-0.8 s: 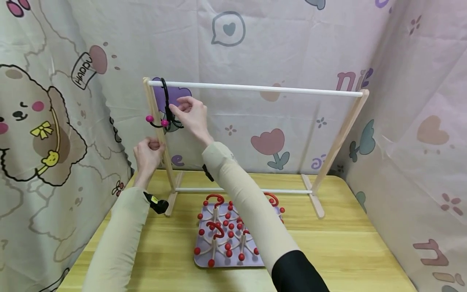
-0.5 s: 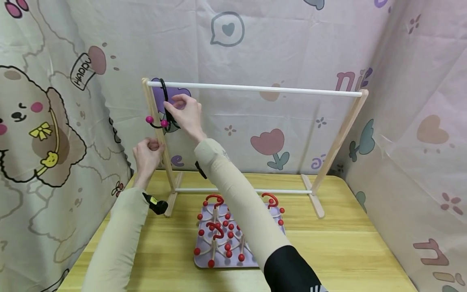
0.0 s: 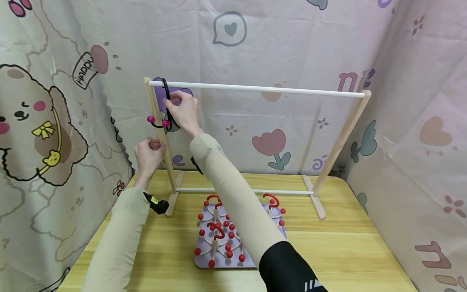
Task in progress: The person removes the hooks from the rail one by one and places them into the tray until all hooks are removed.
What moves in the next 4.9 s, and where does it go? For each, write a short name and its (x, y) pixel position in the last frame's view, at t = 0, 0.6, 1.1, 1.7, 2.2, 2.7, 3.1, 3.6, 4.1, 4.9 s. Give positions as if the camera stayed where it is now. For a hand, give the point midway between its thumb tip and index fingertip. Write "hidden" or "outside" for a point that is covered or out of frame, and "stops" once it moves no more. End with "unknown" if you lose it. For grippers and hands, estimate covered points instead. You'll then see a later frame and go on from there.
black hook with pink ball tips: (169, 113) (171, 108) (174, 103) (182, 108) (203, 130) (233, 151) (251, 165) (267, 183) (276, 201) (281, 224)
right hand: (159, 97) (162, 94) (166, 88) (174, 95) (198, 120) (232, 142) (251, 157) (269, 179) (279, 199) (283, 222)

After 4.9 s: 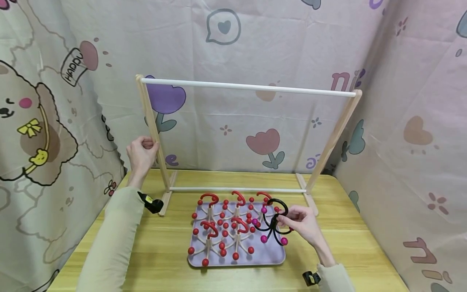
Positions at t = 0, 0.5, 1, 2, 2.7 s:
black hook with pink ball tips: (274, 221) (275, 228) (274, 230) stops
right hand: (277, 220) (278, 226) (275, 229) (274, 233) (272, 235)

